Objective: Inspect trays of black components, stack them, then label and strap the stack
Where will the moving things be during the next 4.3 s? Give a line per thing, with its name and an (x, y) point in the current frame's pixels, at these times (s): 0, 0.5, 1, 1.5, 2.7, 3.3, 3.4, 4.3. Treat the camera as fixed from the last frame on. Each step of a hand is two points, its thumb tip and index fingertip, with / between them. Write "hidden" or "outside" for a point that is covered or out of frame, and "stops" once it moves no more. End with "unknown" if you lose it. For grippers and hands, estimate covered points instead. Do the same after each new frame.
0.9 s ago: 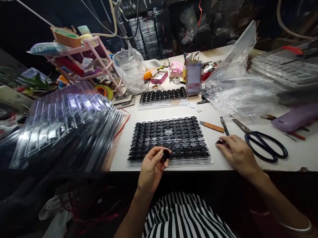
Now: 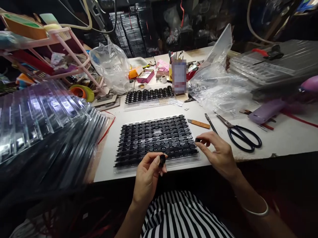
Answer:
small flat black square piece: (198, 140) (166, 160) hidden hidden hidden hidden hidden hidden
left hand: (159, 157)/(162, 156) (163, 160)/(165, 156) (168, 168)/(166, 156) (166, 168)/(163, 158) (162, 164)/(159, 154) (164, 164)/(161, 155) stops
right hand: (197, 144)/(195, 141) (169, 166)/(166, 161) (174, 165)/(168, 159) (173, 166)/(166, 158) (169, 163)/(164, 156) (171, 163)/(163, 155) (171, 163)/(164, 155) (170, 162)/(166, 167)

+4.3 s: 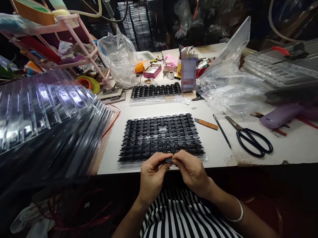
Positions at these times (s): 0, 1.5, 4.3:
small black component: (168, 161) (171, 140) hidden
left hand: (171, 162)/(174, 156) (142, 157)/(140, 145) (111, 147)/(111, 144)
right hand: (177, 161)/(172, 165) (173, 142)/(171, 142) (194, 127)/(180, 122)

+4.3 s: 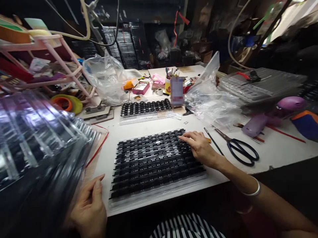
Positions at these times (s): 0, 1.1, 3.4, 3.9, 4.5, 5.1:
clear tray of black components: (155, 162) (155, 162) (160, 168) (164, 169) (163, 167) (160, 165)
left hand: (100, 182)/(98, 177) (109, 192)/(110, 182) (103, 188)/(102, 179) (106, 179)/(114, 168) (113, 183)/(114, 166) (114, 183)/(112, 165)
right hand: (192, 144)/(177, 139) (213, 148)/(211, 141) (201, 144)/(188, 144) (201, 148)/(192, 145) (203, 166)/(202, 155) (197, 151)/(190, 149)

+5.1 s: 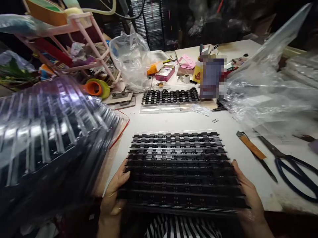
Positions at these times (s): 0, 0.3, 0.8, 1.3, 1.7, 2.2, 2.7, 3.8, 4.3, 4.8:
clear tray of black components: (179, 169) (176, 166) (172, 169) (174, 168) (177, 165) (181, 161) (181, 161) (177, 151) (178, 150) (181, 151)
left hand: (131, 171)/(130, 152) (127, 169)/(129, 153) (128, 166)/(128, 156) (130, 165)/(130, 155) (130, 171)/(130, 157) (125, 171)/(127, 160) (129, 174)/(130, 155) (131, 164)/(130, 151) (133, 165)/(132, 150) (134, 168)/(135, 159)
right hand: (227, 161)/(218, 156) (228, 160)/(215, 151) (226, 161)/(215, 152) (227, 161)/(221, 157) (227, 162)/(223, 159) (245, 168)/(232, 159) (229, 171)/(228, 161) (233, 160)/(227, 150) (233, 162)/(228, 151) (235, 164)/(229, 152)

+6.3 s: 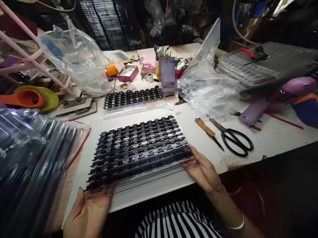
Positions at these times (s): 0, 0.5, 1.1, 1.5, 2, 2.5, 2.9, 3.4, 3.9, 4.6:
clear tray of black components: (140, 149) (145, 148) (147, 147) (144, 149) (146, 149) (143, 149) (142, 148) (143, 148) (141, 148) (144, 149)
left hand: (83, 186)/(83, 173) (90, 188)/(92, 170) (86, 188)/(93, 176) (85, 190)/(90, 185) (85, 190)/(97, 181) (84, 191)/(96, 180) (84, 192)/(94, 178) (83, 191)/(95, 175) (78, 194)/(90, 184) (75, 193)/(85, 187)
right hand: (192, 148)/(187, 140) (195, 147)/(187, 139) (196, 148)/(190, 141) (196, 148)/(189, 142) (196, 151)/(189, 152) (194, 150)/(187, 153) (194, 149)/(184, 151) (195, 150)/(185, 153) (199, 149)/(186, 158) (200, 152)/(190, 156)

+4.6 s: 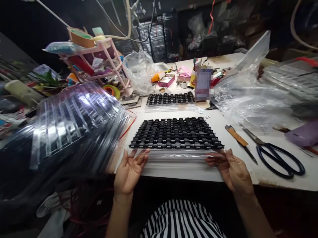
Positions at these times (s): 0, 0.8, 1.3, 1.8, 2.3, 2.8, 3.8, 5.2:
clear tray of black components: (176, 135) (176, 135) (172, 134) (170, 141) (166, 146) (162, 152) (172, 146) (171, 142)
left hand: (127, 151)/(136, 148) (127, 150)/(135, 148) (126, 152)/(133, 146) (122, 154)/(132, 148) (146, 172)/(139, 161) (148, 134)/(145, 127) (132, 146)/(134, 141) (128, 133)/(130, 126)
right hand: (226, 150)/(215, 152) (228, 150)/(216, 152) (229, 148)/(216, 152) (215, 167)/(206, 176) (208, 139)/(203, 137) (184, 184)/(173, 171) (216, 148)/(214, 143) (215, 122)/(209, 118)

